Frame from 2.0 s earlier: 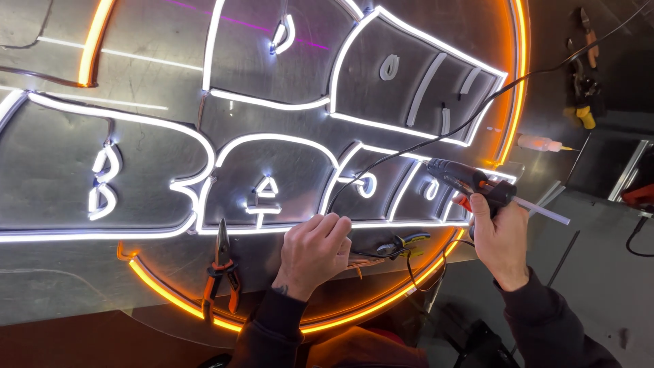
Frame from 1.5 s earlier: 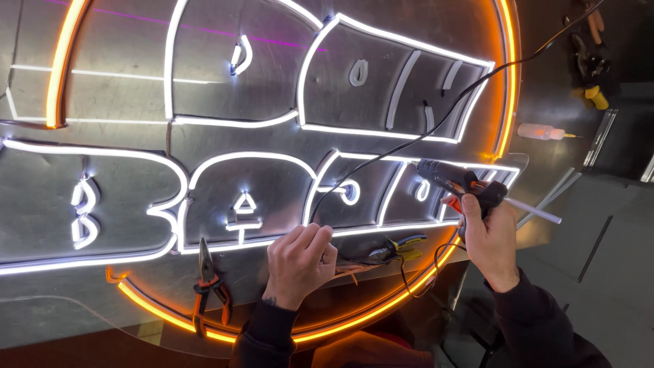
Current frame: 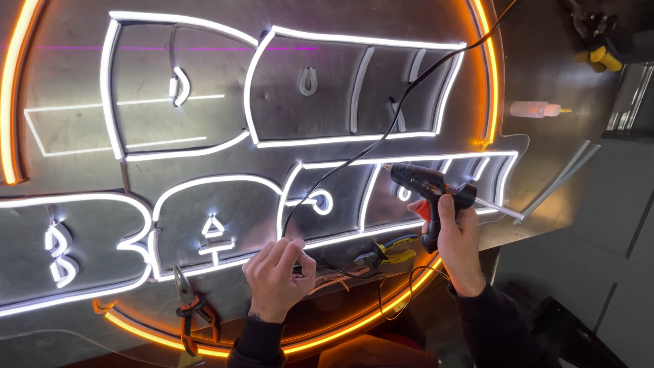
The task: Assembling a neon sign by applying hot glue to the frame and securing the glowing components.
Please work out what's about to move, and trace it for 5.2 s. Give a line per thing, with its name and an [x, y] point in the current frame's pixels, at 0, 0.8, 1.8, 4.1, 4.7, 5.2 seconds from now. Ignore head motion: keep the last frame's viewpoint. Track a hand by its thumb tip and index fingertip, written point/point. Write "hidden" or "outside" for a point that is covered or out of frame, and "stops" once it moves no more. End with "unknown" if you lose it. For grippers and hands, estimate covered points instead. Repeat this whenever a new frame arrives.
black hot glue gun: [433, 187] [429, 188] [426, 190] [447, 357] [488, 356] [450, 242]
black power cord: [372, 146] [379, 141] [378, 143] [507, 157] [456, 194] [471, 209]
right hand: [446, 194]/[422, 189] [443, 198]/[420, 192] [439, 201]/[415, 196] outside/[423, 340] outside/[469, 352] [456, 251]/[435, 256]

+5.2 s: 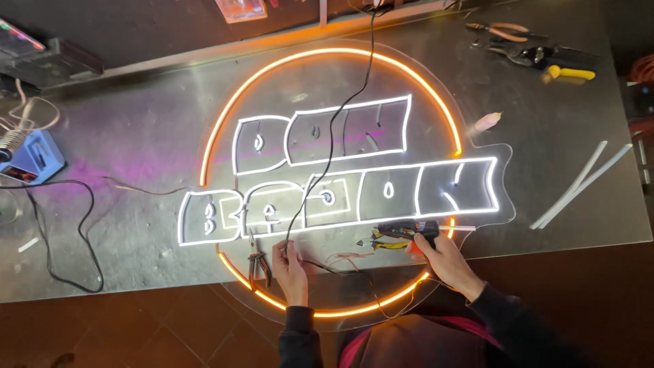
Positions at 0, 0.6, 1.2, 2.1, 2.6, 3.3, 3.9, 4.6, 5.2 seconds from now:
black hot glue gun: [416, 230] [393, 222] [449, 244] [517, 213] [511, 218] [509, 221] stops
black power cord: [328, 167] [317, 157] [349, 144] [360, 139] stops
left hand: [290, 245]/[294, 245] [291, 244]/[303, 243] [310, 247]/[326, 249] [336, 263]/[351, 272] [335, 260]/[351, 270] stops
right hand: [419, 236]/[409, 245] [392, 228]/[396, 238] [453, 250]/[448, 252] [516, 216]/[524, 235] [512, 222]/[520, 236] [509, 226]/[520, 240] [501, 224]/[505, 230] [497, 225]/[503, 232] [505, 225]/[509, 243]

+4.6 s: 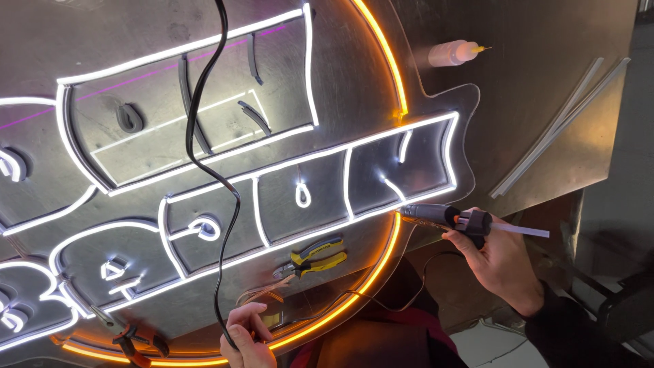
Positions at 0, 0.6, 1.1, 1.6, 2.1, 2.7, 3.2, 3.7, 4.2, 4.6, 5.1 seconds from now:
black power cord: [200, 165] [195, 164] [194, 162] [188, 162] [181, 158] [175, 158] stops
left hand: [229, 326]/[260, 307] [231, 324]/[260, 306] [232, 326]/[261, 306] [232, 319]/[262, 302] stops
right hand: [448, 233]/[453, 233] [456, 225]/[457, 240] [459, 224]/[464, 240] [463, 228]/[448, 236] [459, 231]/[447, 231] [455, 234]/[446, 230] [456, 235]/[447, 232] [456, 229]/[446, 240] [461, 231]/[447, 235] [456, 235]/[447, 231] [454, 239]/[448, 234]

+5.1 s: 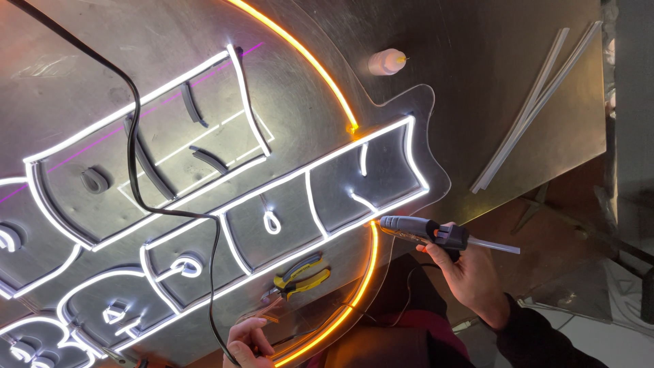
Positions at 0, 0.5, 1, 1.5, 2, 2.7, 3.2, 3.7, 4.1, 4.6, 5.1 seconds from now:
black hot glue gun: [429, 232] [422, 246] [423, 241] [423, 241] [421, 251] outside outside outside outside [258, 343] [262, 332]
black power cord: [150, 210] [149, 211] [150, 210] [150, 211] [148, 212] [202, 178] [186, 227] stops
left hand: [230, 346]/[259, 324] [230, 345]/[259, 323] [228, 346]/[258, 324] [229, 345]/[258, 323] [227, 347]/[257, 326] [231, 334]/[234, 321] outside [194, 365]/[186, 361] outside outside outside
right hand: [427, 246]/[424, 241] [416, 259]/[427, 244] [417, 255]/[427, 242] [419, 256]/[427, 246] [419, 266]/[422, 254] outside unknown

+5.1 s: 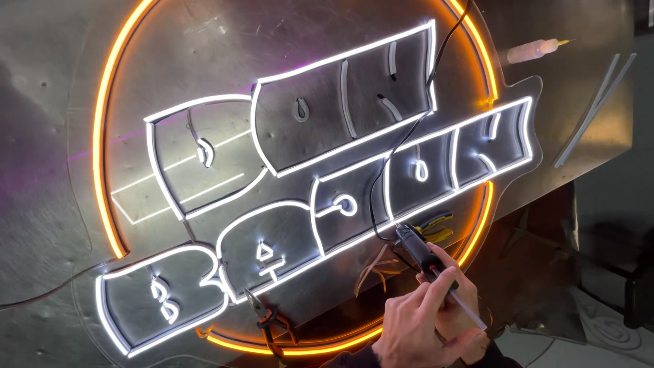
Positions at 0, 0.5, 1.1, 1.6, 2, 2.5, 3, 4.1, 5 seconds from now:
black hot glue gun: [421, 255] [419, 251] [416, 252] [423, 253] [441, 232] [437, 207] [435, 202] [437, 192] [434, 188]
left hand: [483, 339]/[453, 276] [479, 323]/[457, 270] [477, 315]/[462, 279] [489, 306]/[473, 269] [442, 290]/[420, 257] [390, 235]/[380, 232] [376, 235]/[378, 244] stops
right hand: [427, 282]/[432, 247] [445, 265]/[429, 248] [459, 263]/[432, 253] [463, 257]/[429, 248] [446, 246]/[440, 230] [448, 218]/[448, 225] [446, 214]/[440, 217] [444, 200]/[442, 202] [442, 197]/[441, 200]

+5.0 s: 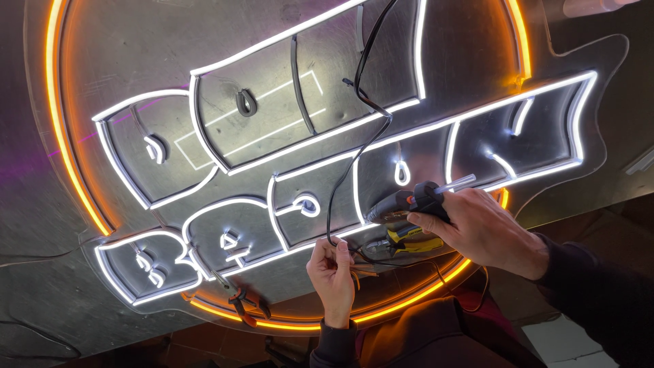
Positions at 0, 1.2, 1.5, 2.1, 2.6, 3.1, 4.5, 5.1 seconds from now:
black hot glue gun: [411, 203] [418, 213] [416, 217] [410, 226] [407, 243] [392, 242] [368, 241] [380, 242]
black power cord: [375, 137] [377, 139] [377, 140] [379, 131] [363, 147] [363, 156] [348, 159] [347, 152]
left hand: [342, 242]/[346, 247] [344, 244]/[347, 249] [344, 245]/[347, 249] [342, 244]/[344, 252] [337, 261]/[341, 265] [325, 273]/[331, 276] [314, 276]/[323, 277] [316, 274]/[321, 277]
right hand: [413, 219]/[420, 217] [420, 231]/[422, 224] [418, 238]/[418, 227] [412, 248]/[413, 229] [401, 266]/[420, 240] [387, 264]/[409, 244] [363, 266]/[391, 253] [372, 264]/[398, 251]

